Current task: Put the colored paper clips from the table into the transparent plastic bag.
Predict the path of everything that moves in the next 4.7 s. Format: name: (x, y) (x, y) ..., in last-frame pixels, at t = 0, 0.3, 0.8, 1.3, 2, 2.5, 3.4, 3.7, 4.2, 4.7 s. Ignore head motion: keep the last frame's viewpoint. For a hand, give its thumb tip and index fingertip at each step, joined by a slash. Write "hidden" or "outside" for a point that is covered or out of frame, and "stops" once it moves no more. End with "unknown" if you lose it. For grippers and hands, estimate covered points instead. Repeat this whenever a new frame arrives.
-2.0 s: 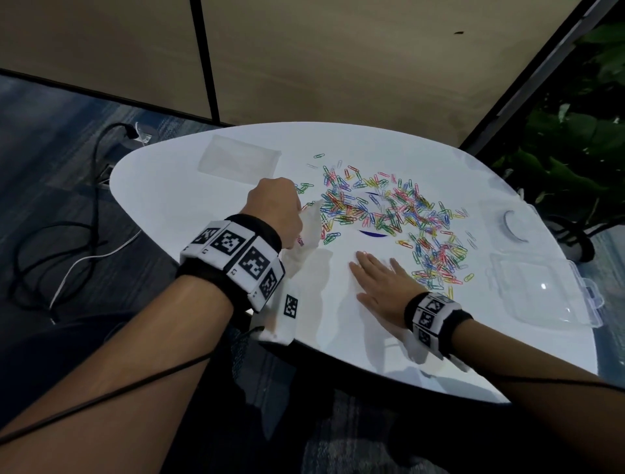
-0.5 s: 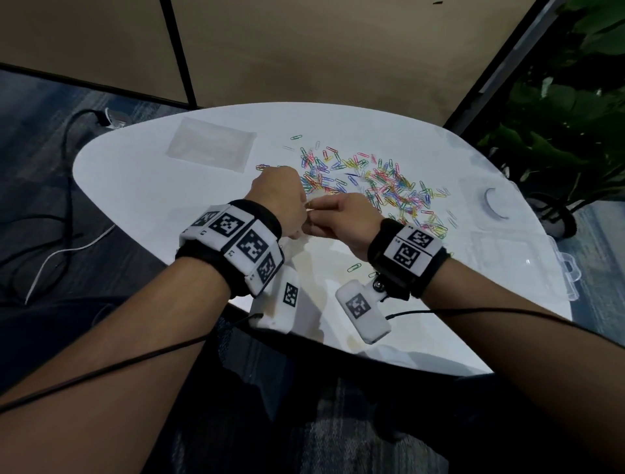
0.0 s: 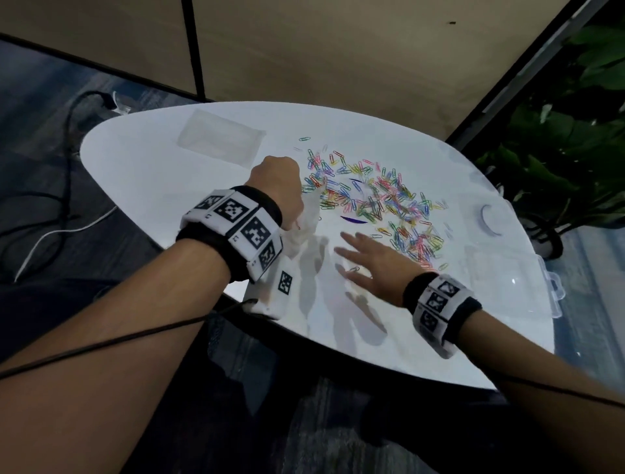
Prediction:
transparent plastic bag: (304, 223) (306, 222) (316, 216) (331, 220) (332, 245) (341, 230) (335, 227) (343, 225) (337, 245) (330, 243)
colored paper clips: (376, 200) (376, 200) (380, 199) (383, 199) (404, 193) (398, 210) (386, 198) (392, 185) (401, 183) (389, 183)
left hand: (288, 200)/(295, 195) (293, 207)/(298, 201) (298, 211)/(307, 204) (316, 206)/(321, 202) (326, 213)/(330, 207) (330, 215)/(331, 208) (320, 213)/(322, 210) (329, 209)/(330, 208) (332, 209)/(334, 211) (323, 207)/(326, 204)
right hand: (347, 270)/(337, 247) (388, 283)/(376, 258) (394, 245)/(391, 249) (406, 198)/(404, 196) (347, 221)/(330, 219) (405, 298)/(427, 262) (396, 239)/(392, 238) (387, 199)/(384, 196) (344, 220)/(335, 216) (342, 212)/(334, 216)

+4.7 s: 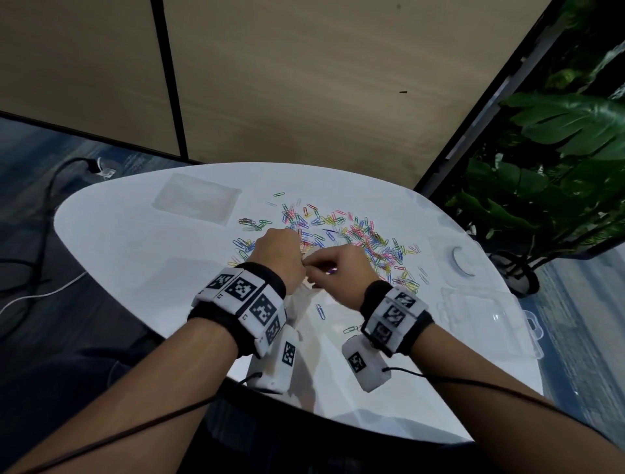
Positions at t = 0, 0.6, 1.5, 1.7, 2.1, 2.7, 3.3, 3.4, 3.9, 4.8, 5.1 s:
transparent plastic bag: (301, 298) (297, 282) (300, 282) (307, 281) (327, 282) (314, 290) (321, 278) (320, 278) (317, 280) (298, 296) (290, 272)
colored paper clips: (350, 239) (355, 247) (352, 246) (356, 247) (359, 240) (358, 239) (358, 249) (359, 250) (356, 243) (352, 232) (343, 239)
left hand: (292, 263)/(295, 260) (277, 266)/(284, 259) (284, 269)/(288, 259) (293, 271)/(295, 260) (316, 272)/(316, 266) (306, 264)/(313, 270) (305, 266)/(310, 261) (304, 266)/(309, 260) (300, 264)/(308, 260) (296, 258)/(304, 264) (278, 253)/(284, 249)
right hand: (311, 267)/(303, 271) (308, 338)/(309, 301) (382, 286)/(379, 281) (389, 271)/(386, 272) (343, 265)/(339, 259) (346, 274)/(335, 272) (355, 301)/(369, 283) (356, 292)/(367, 270) (358, 280)/(352, 282) (315, 270)/(302, 263) (350, 290)/(367, 266)

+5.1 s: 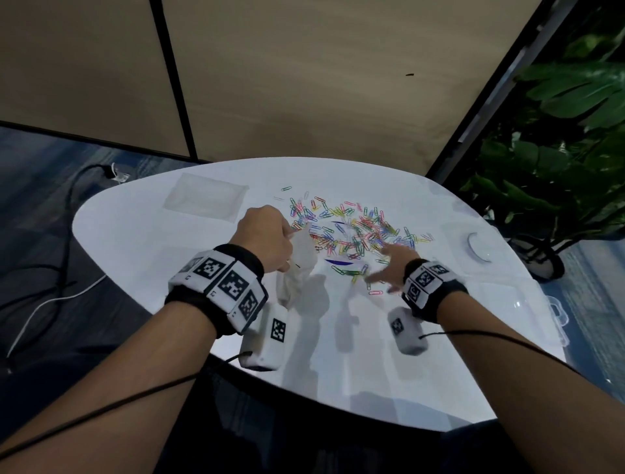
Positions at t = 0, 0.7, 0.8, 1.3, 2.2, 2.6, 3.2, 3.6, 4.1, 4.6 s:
transparent plastic bag: (298, 266) (270, 263) (273, 263) (290, 269) (313, 288) (320, 270) (317, 267) (316, 270) (314, 282) (306, 288)
colored paper clips: (352, 230) (349, 230) (351, 231) (338, 227) (366, 229) (367, 233) (366, 235) (368, 233) (359, 220) (368, 223)
left hand: (284, 246)/(291, 243) (253, 239)/(264, 242) (257, 240)/(269, 242) (277, 247)/(287, 244) (307, 253)/(318, 262) (306, 251)/(313, 254) (296, 245)/(306, 253) (300, 246)/(309, 247) (314, 249)/(316, 251) (299, 254)/(311, 259)
right hand: (360, 282)/(378, 256) (345, 262)/(340, 247) (347, 255)/(345, 254) (365, 225)/(367, 227) (330, 265)/(311, 265) (409, 306)/(425, 274) (406, 268)/(407, 262) (412, 257)/(411, 260) (327, 251)/(322, 252) (321, 267)/(306, 264)

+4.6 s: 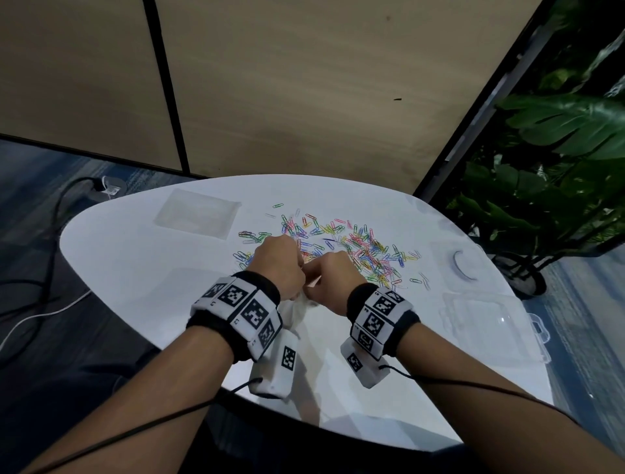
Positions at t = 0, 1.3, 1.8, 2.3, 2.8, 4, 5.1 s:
transparent plastic bag: (296, 308) (297, 292) (300, 289) (293, 306) (293, 305) (275, 297) (278, 308)
colored paper clips: (356, 246) (342, 248) (328, 243) (342, 240) (345, 239) (331, 245) (338, 241)
left hand: (290, 273)/(301, 279) (280, 267)/(286, 269) (281, 266)/(288, 269) (285, 269)/(293, 272) (283, 271)/(292, 278) (264, 267)/(269, 267) (274, 269)/(283, 278)
right hand: (311, 286)/(296, 283) (374, 269)/(371, 272) (335, 242)/(326, 243) (301, 278)/(292, 274) (307, 281)/(292, 279) (347, 276)/(340, 278) (294, 289)/(283, 290)

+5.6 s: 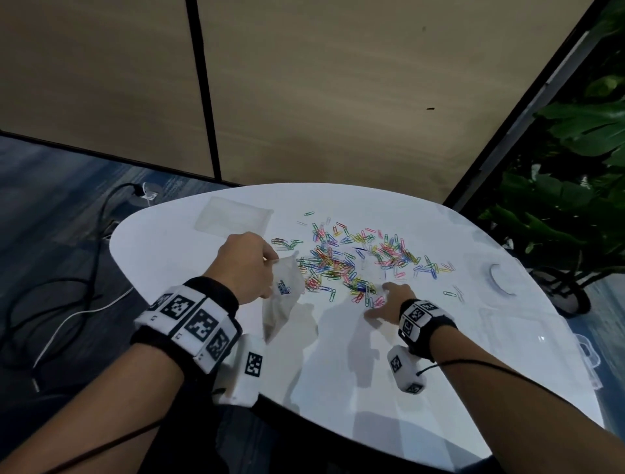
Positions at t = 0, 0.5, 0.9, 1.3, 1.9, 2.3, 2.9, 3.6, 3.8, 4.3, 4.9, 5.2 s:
transparent plastic bag: (282, 291) (250, 292) (263, 293) (274, 291) (267, 315) (261, 297) (242, 289) (246, 291) (249, 289) (240, 289) (225, 283) (225, 286)
colored paper clips: (356, 259) (346, 257) (349, 260) (363, 248) (354, 253) (347, 251) (342, 258) (331, 260) (324, 255) (351, 250) (351, 250) (345, 250)
left hand: (263, 265)/(275, 266) (231, 266)/(245, 268) (244, 268)/(259, 273) (254, 273)/(268, 275) (259, 274)/(270, 280) (242, 269)/(254, 274) (222, 265)/(237, 267) (225, 270)/(244, 275) (228, 270)/(245, 276) (220, 268)/(234, 269) (203, 269)/(217, 274) (204, 270)/(219, 273)
right hand: (363, 315)/(384, 288) (368, 288)/(364, 293) (368, 272)/(368, 271) (305, 269)/(301, 268) (281, 291)/(267, 288) (312, 269)/(306, 264) (342, 281)/(338, 259) (344, 247)/(342, 245) (300, 247)/(293, 243) (269, 261)/(248, 265) (278, 281)/(267, 262) (290, 277)/(289, 279)

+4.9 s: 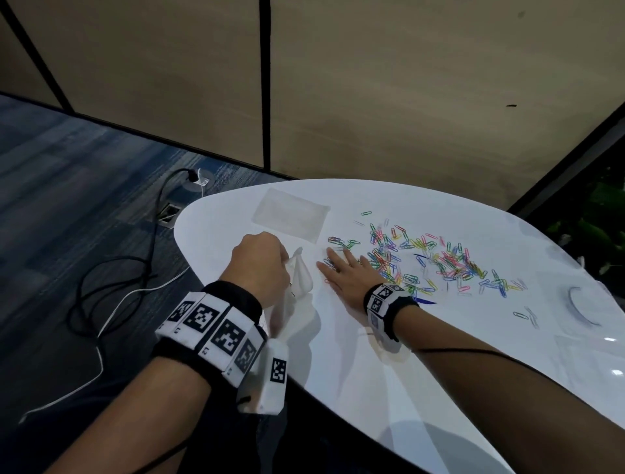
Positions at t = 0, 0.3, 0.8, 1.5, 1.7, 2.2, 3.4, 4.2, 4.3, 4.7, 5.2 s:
transparent plastic bag: (293, 283) (293, 287) (303, 288) (333, 312) (330, 314) (321, 313) (321, 294) (335, 302) (334, 305) (331, 315) (330, 317)
colored paper clips: (420, 260) (419, 260) (397, 270) (458, 265) (453, 265) (449, 266) (423, 259) (359, 285) (354, 287) (452, 266) (455, 268)
left hand: (273, 268)/(286, 273) (274, 268)/(287, 272) (284, 267)/(295, 275) (326, 274)/(339, 280) (321, 274)/(333, 283) (309, 275)/(319, 281) (301, 271)/(312, 277) (321, 271)/(328, 276) (326, 272)/(330, 278) (329, 272)/(335, 275) (325, 276)/(335, 288)
right hand: (334, 282)/(322, 261) (346, 279)/(344, 281) (380, 248)/(381, 247) (340, 285)/(334, 280) (341, 281)/(327, 278) (328, 283)/(316, 280) (392, 286)/(384, 289) (351, 269)/(341, 267) (347, 275)/(340, 271) (337, 295)/(325, 279) (344, 287)/(328, 288)

